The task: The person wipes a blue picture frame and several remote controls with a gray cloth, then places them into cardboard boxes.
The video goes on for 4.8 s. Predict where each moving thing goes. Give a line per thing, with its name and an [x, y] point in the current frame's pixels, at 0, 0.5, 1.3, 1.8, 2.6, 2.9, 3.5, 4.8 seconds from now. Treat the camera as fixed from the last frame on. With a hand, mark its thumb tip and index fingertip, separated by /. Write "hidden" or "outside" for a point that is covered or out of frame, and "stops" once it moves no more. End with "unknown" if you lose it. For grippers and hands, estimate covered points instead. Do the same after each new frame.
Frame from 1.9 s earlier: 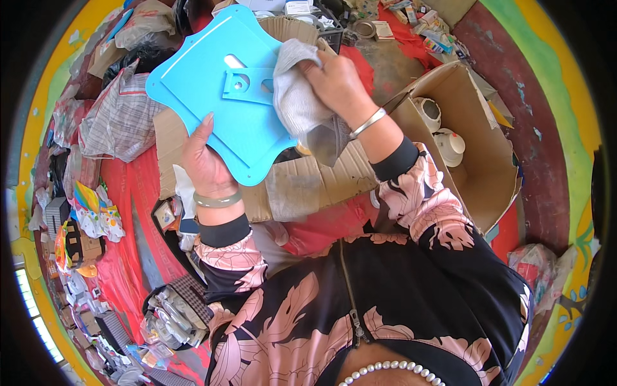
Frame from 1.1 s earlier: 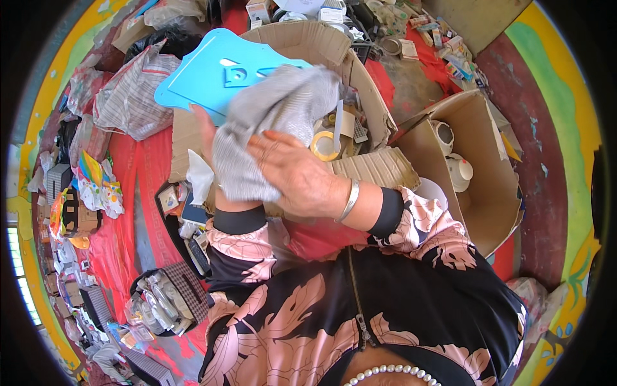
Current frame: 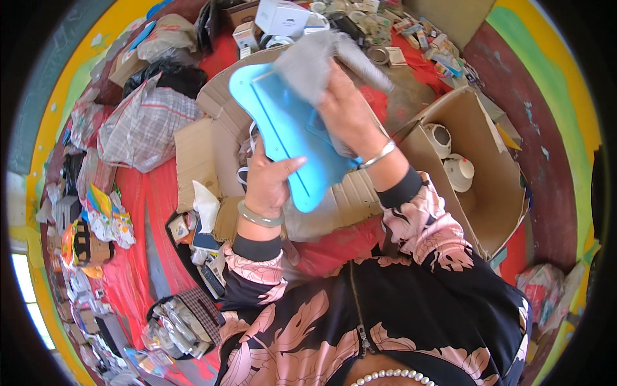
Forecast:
blue picture frame: [294, 133] [308, 135] [263, 97] [306, 115] [286, 117] [296, 116] [305, 116] [278, 111]
gray cloth: [321, 66] [292, 102] [297, 107] [334, 87] [387, 64] [339, 71] [365, 49] [312, 116]
left hand: [302, 160]/[286, 123] [303, 167]/[279, 127] [293, 142]/[270, 112] [255, 125]/[235, 106] [248, 134]/[255, 116] [276, 140]/[272, 115] [289, 155]/[282, 124] [242, 137]/[254, 116]
right hand: [312, 90]/[308, 66] [282, 143]/[266, 129] [312, 102]/[303, 88] [348, 81]/[334, 75] [395, 54]/[375, 52] [330, 99]/[324, 69] [367, 70]/[360, 50] [284, 145]/[271, 129]

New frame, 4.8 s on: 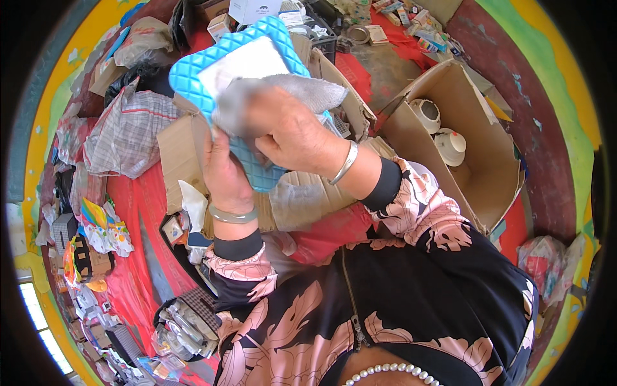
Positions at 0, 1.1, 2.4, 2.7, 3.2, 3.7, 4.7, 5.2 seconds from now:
blue picture frame: [251, 98] [246, 106] [261, 95] [231, 90] [276, 102] [282, 112] [210, 91] [215, 92]
gray cloth: [284, 98] [259, 72] [281, 93] [286, 127] [276, 65] [292, 59] [265, 145] [283, 192]
left hand: [215, 129]/[227, 106] [216, 129]/[222, 107] [228, 132]/[231, 108] [204, 132]/[208, 108] [245, 131]/[239, 107] [257, 134]/[247, 105] [189, 133]/[180, 110] [191, 131]/[185, 111]
right hand: [258, 133]/[242, 118] [277, 97]/[257, 79] [267, 132]/[257, 125] [282, 171]/[274, 171] [283, 107]/[264, 93] [284, 98]/[267, 77] [268, 153]/[268, 145] [257, 161]/[248, 162]

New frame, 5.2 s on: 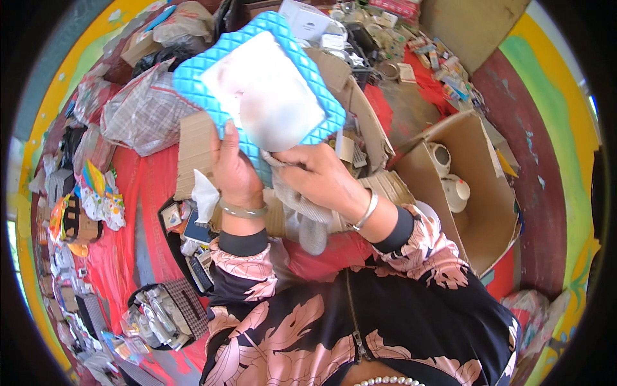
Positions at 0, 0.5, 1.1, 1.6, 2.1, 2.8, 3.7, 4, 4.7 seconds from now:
blue picture frame: [260, 94] [255, 104] [276, 104] [256, 97] [285, 118] [331, 178] [331, 155] [344, 142] [305, 119]
gray cloth: [304, 203] [340, 119] [268, 132] [267, 146] [389, 82] [335, 112] [371, 117] [401, 104] [359, 84]
left hand: [230, 124]/[226, 103] [223, 120]/[227, 101] [225, 143]/[242, 126] [206, 131]/[232, 115] [254, 121]/[253, 100] [331, 168]/[337, 149] [311, 160]/[309, 129] [318, 167]/[316, 143] [298, 149]/[290, 128]
right hand: [286, 169]/[276, 167] [360, 94]/[341, 76] [261, 172]/[244, 150] [278, 186]/[259, 171] [419, 74]/[419, 45] [345, 87]/[359, 93] [363, 84]/[375, 94] [454, 70]/[432, 79] [389, 88]/[361, 74]

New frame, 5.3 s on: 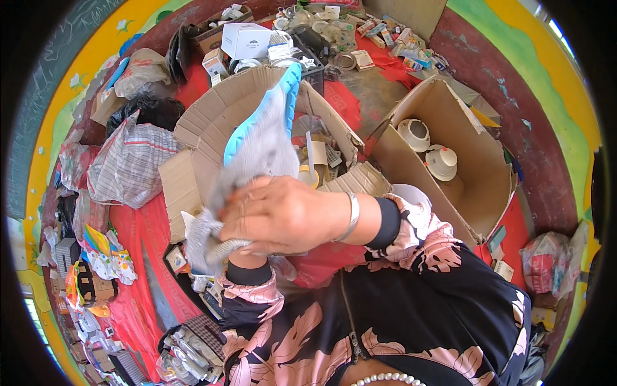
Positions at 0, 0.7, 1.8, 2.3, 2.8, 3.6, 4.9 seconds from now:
blue picture frame: [258, 118] [286, 152] [208, 149] [229, 146] [215, 151] [211, 166] [230, 125]
gray cloth: [246, 179] [304, 104] [330, 107] [290, 119] [268, 136] [264, 165] [353, 223]
left hand: [255, 184]/[240, 165] [273, 181]/[265, 160] [171, 180]/[179, 157] [187, 175]/[196, 150] [188, 170]/[196, 154] [198, 178]/[199, 167] [215, 166]/[215, 146]
right hand: [247, 245]/[232, 228] [306, 82]/[303, 71] [344, 75]/[334, 71] [297, 101]/[285, 74] [268, 130]/[271, 99] [274, 158]/[259, 134] [364, 179]/[348, 165]

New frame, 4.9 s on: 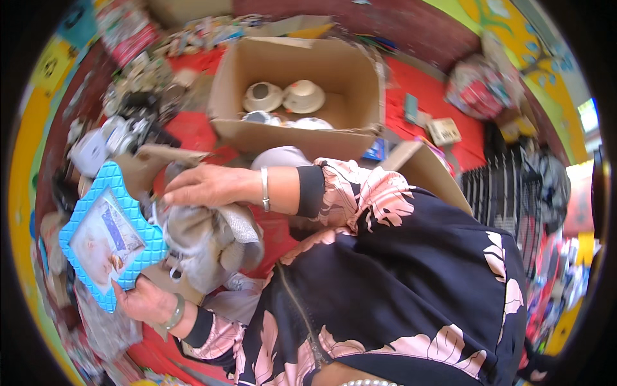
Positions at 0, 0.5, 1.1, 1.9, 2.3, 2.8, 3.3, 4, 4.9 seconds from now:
blue picture frame: [108, 237] [332, 88] [446, 192] [396, 189] [410, 188] hidden hidden hidden hidden
gray cloth: [207, 236] [394, 188] [478, 228] [405, 214] [441, 208] [256, 259] [270, 213] [267, 208] [265, 210]
small white cardboard box: hidden hidden hidden hidden [189, 188] [189, 188] [195, 187] [151, 178] [141, 182]
left hand: [115, 275]/[108, 262] [276, 173]/[286, 126] [191, 227]/[193, 210] [199, 237]/[197, 223] [172, 262]/[170, 249] [147, 252]/[147, 245] [196, 189]/[190, 195] [160, 199]/[145, 186] [138, 192]/[145, 178]
right hand: [175, 205]/[172, 199] [396, 145]/[383, 147] [472, 210]/[473, 211] [403, 201]/[401, 209] [424, 192]/[429, 188] [232, 263]/[244, 255] [261, 275]/[261, 276] [258, 273]/[260, 271] [262, 268]/[262, 267]

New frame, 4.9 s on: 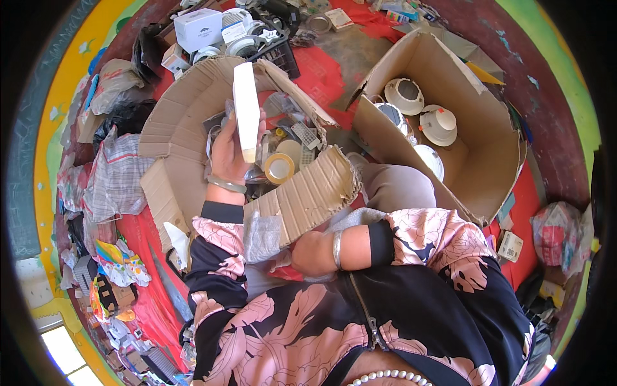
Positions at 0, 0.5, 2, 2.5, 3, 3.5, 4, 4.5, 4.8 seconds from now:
gray cloth: [352, 219] [364, 220] [268, 192] [261, 181] [266, 186] [268, 183] [264, 187] [264, 204] [270, 97]
small white cardboard box: [247, 108] [339, 86] [339, 86] [339, 86] [339, 86] [339, 86] [339, 86] [339, 86] hidden
small silver remote with black back: [306, 135] [306, 135] [167, 173] [137, 204] [143, 201] [155, 179] [141, 202] [171, 200] [182, 190]
white remote with teal buttons: [307, 156] [307, 156] [208, 149] [206, 130] [210, 139] [214, 136] [209, 134] [205, 163] [221, 182]
left hand: [235, 114]/[252, 102] [285, 98]/[289, 100] [177, 157]/[183, 141] [139, 193]/[147, 165] [149, 189]/[159, 161] [185, 170]/[163, 159] [146, 193]/[156, 162] [168, 175]/[189, 150] [176, 170]/[197, 152]
right hand: [311, 269]/[310, 265] [313, 267]/[318, 264] [240, 167]/[237, 154] [226, 155]/[221, 148] [230, 160]/[224, 153] [233, 158]/[228, 152] [228, 156]/[222, 150] [227, 181]/[234, 176] [285, 47]/[275, 35]

